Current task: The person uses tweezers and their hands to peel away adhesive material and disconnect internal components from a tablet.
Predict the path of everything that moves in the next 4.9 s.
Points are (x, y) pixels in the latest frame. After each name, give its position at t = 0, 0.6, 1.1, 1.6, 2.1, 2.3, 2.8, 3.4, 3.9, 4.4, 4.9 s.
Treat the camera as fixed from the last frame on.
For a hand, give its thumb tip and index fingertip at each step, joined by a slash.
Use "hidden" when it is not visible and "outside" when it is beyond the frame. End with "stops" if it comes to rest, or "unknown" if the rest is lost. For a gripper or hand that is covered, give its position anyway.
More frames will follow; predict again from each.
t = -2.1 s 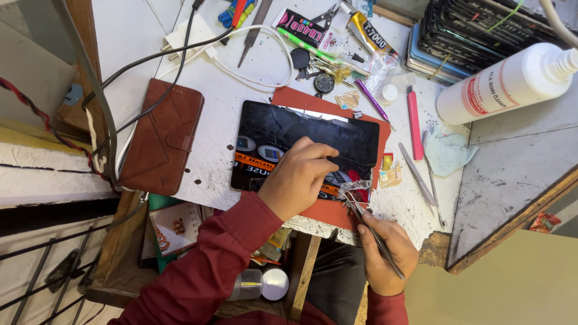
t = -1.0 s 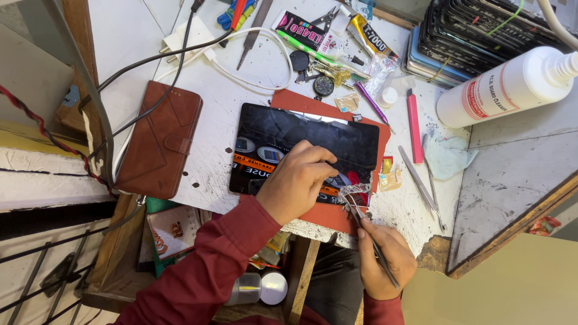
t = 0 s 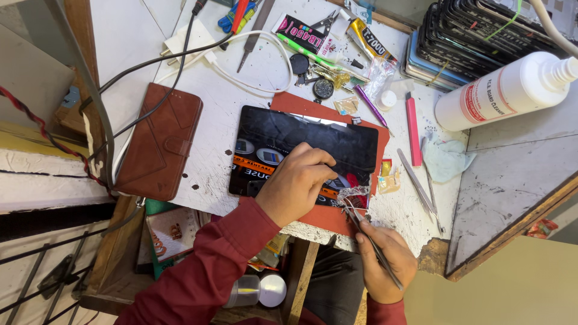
curved metal tweezers: (376, 248) (375, 248) (376, 243) (381, 245) (387, 245) (386, 244) (389, 246) (388, 243) stops
right hand: (359, 234)/(365, 223) (360, 233)/(364, 221) (364, 231)/(369, 218) (373, 230)/(377, 219) (378, 229)/(380, 218) (377, 228)/(379, 219) (378, 228)/(381, 220) (380, 229)/(384, 220) (380, 227)/(382, 219) stops

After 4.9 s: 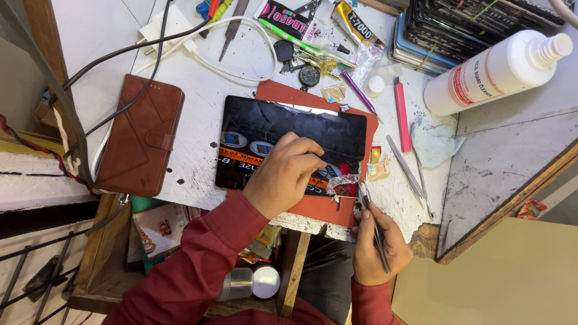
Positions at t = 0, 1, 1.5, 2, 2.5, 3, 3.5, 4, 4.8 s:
curved metal tweezers: (376, 230) (376, 233) (375, 231) (375, 232) (378, 234) (373, 231) (372, 231) (376, 236) (377, 242)
left hand: (312, 169)/(322, 166) (310, 167)/(320, 166) (310, 167)/(320, 166) (310, 168)/(320, 167) (311, 168)/(319, 167) (310, 168)/(320, 167) (310, 167)/(320, 165) (310, 168)/(320, 167) (328, 192)/(321, 187)
right hand: (368, 214)/(370, 204) (369, 215)/(370, 207) (368, 213)/(371, 205) (369, 214)/(372, 206) (375, 216)/(378, 207) (367, 214)/(372, 206) (365, 212)/(370, 202) (372, 218)/(375, 210) (358, 227)/(363, 216)

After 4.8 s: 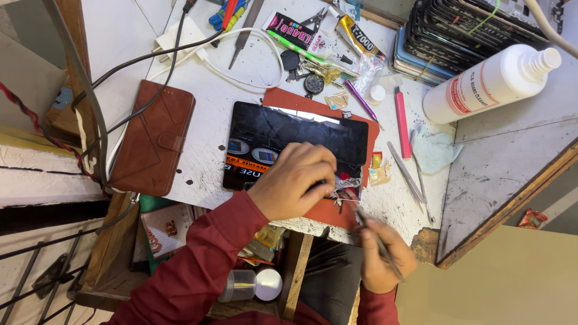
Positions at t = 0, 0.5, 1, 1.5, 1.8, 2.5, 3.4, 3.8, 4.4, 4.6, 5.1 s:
curved metal tweezers: (379, 245) (389, 241) (379, 240) (371, 238) (378, 237) (383, 243) (378, 256) (379, 257) (388, 258) (387, 261) (408, 251)
left hand: (332, 195)/(325, 190) (325, 165)/(312, 161) (326, 173)/(320, 166) (333, 194)/(329, 188) (328, 192)/(322, 190) (328, 178)/(332, 157) (327, 167)/(326, 163) (326, 165)/(325, 163) (329, 167)/(327, 165) (333, 201)/(336, 184) (333, 203)/(323, 199)
right hand: (361, 230)/(366, 219) (383, 219)/(381, 223) (374, 226)/(378, 224) (355, 232)/(362, 222) (360, 230)/(368, 223) (373, 228)/(380, 226) (363, 246)/(366, 237) (363, 247)/(366, 240) (369, 245)/(372, 238) (369, 244)/(375, 240) (395, 239)/(402, 232)

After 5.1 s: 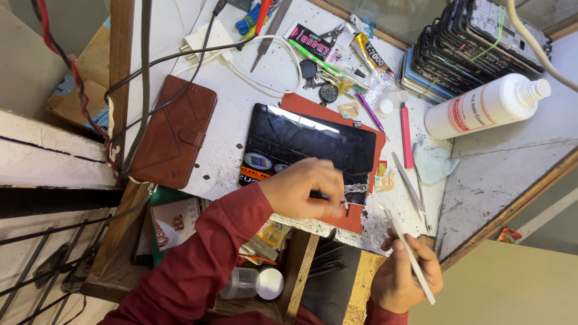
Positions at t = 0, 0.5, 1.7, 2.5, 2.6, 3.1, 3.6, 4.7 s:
curved metal tweezers: (409, 255) (405, 252) (393, 251) (483, 317) (483, 317) (389, 248) (375, 233) (379, 231)
left hand: (345, 205)/(335, 200) (342, 192)/(347, 180) (338, 190)/(343, 181) (335, 189)/(340, 182) (336, 189)/(340, 183) (338, 188)/(341, 182) stops
right hand: (397, 243)/(404, 237) (393, 235)/(396, 232) (382, 235)/(386, 235) (495, 304)/(480, 311) (496, 306)/(482, 314) (385, 238)/(389, 231) (365, 226)/(372, 219) (369, 229)/(372, 220)

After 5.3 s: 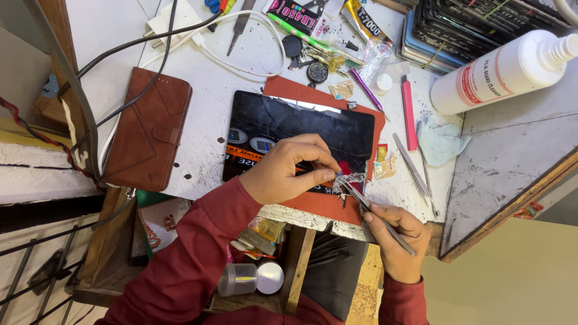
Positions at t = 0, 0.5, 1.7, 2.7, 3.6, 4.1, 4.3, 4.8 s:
curved metal tweezers: (377, 219) (379, 221) (374, 221) (368, 227) stops
right hand: (370, 218)/(373, 208) (370, 219)/(374, 211) (364, 219)/(370, 209) (353, 217)/(363, 213) (359, 222)/(366, 212) (352, 218)/(358, 208) (355, 217)/(360, 207) (358, 221)/(364, 209)

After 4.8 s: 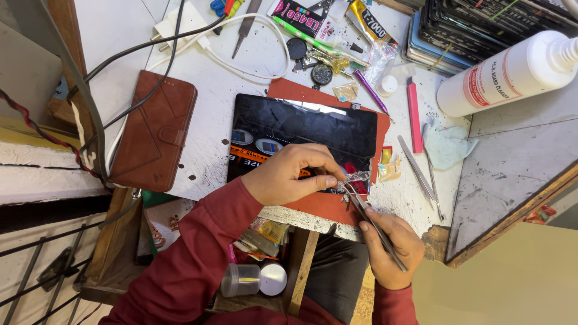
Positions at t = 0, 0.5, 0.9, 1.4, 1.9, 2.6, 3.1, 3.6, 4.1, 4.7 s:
curved metal tweezers: (376, 228) (371, 229) (375, 232) (375, 229) (379, 230) (378, 227) (381, 228) (390, 226) (384, 231) (384, 224)
left hand: (334, 184)/(341, 180) (334, 184)/(342, 180) (333, 184)/(341, 181) (334, 184)/(343, 180) (335, 184)/(342, 180) (334, 182)/(340, 176) (333, 180)/(339, 175) (333, 180)/(339, 175) (342, 203)/(350, 179) (337, 169)/(328, 172)
right hand: (364, 223)/(370, 211) (359, 219)/(364, 207) (367, 221)/(371, 210) (365, 219)/(370, 207) (369, 219)/(372, 208) (368, 220)/(372, 209) (376, 220)/(380, 208) (383, 216)/(386, 204) (374, 231)/(380, 211) (377, 217)/(384, 204)

